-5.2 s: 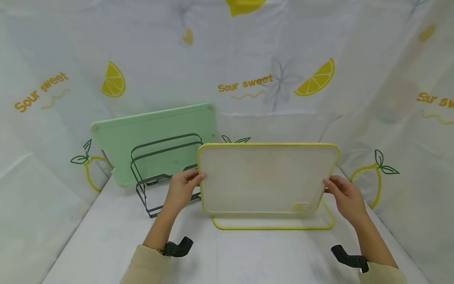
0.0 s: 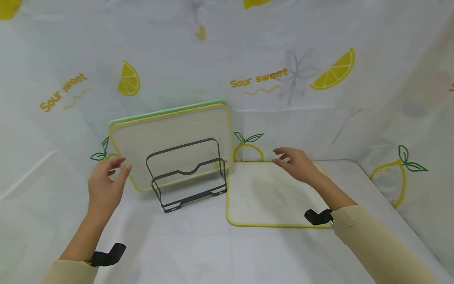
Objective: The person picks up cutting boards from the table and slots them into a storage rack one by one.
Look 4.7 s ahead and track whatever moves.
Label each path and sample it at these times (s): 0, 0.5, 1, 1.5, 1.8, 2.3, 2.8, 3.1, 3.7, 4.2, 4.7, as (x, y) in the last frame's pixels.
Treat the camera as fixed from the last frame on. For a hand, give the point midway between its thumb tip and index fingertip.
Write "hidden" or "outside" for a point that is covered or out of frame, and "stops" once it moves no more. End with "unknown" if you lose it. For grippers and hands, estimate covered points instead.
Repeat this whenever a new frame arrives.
white cutting board with yellow rim: (279, 194) (279, 194) (279, 194) (282, 193) (282, 193) (284, 193) (294, 192) stops
left hand: (131, 162) (190, 194) (224, 206) (236, 211) (243, 216) (246, 214) (255, 212) (256, 212) stops
right hand: (279, 156) (308, 179) (332, 199) (344, 210) (340, 214) (337, 217) (346, 220) (346, 220) (343, 220) (342, 222) (346, 223)

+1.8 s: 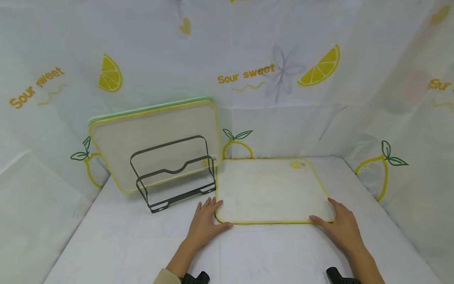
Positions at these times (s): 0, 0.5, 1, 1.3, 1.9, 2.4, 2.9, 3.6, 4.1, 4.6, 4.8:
white cutting board with yellow rim: (271, 190) (272, 190) (282, 189) (281, 189) (281, 189) (282, 188) (282, 188) (283, 186) stops
left hand: (232, 214) (235, 212) (244, 210) (245, 210) (249, 213) (248, 212) (248, 211) (246, 205) (245, 203) stops
right hand: (327, 209) (325, 213) (333, 214) (333, 215) (329, 215) (328, 217) (333, 217) (336, 212) (340, 210) (343, 208) (343, 208)

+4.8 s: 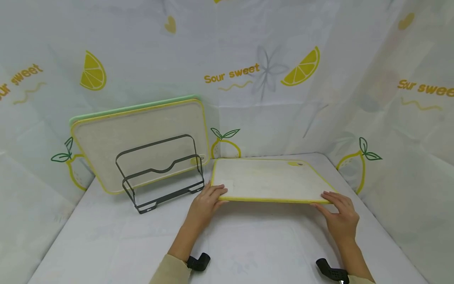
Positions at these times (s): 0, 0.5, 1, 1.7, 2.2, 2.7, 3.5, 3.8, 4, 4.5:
left hand: (231, 198) (231, 194) (228, 192) (223, 184) (218, 177) (218, 175) (218, 172) (217, 169) stops
right hand: (325, 201) (331, 192) (331, 190) (330, 185) (329, 179) (331, 174) (333, 175) (335, 172) (336, 171) (338, 169)

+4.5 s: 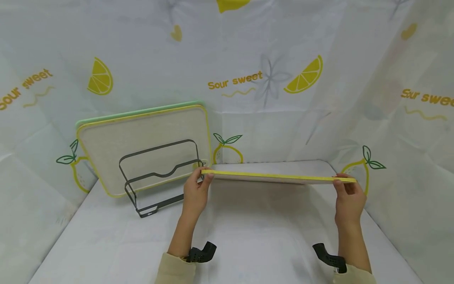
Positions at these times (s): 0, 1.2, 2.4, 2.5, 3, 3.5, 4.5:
left hand: (218, 171) (213, 171) (206, 180) (206, 179) (208, 173) stops

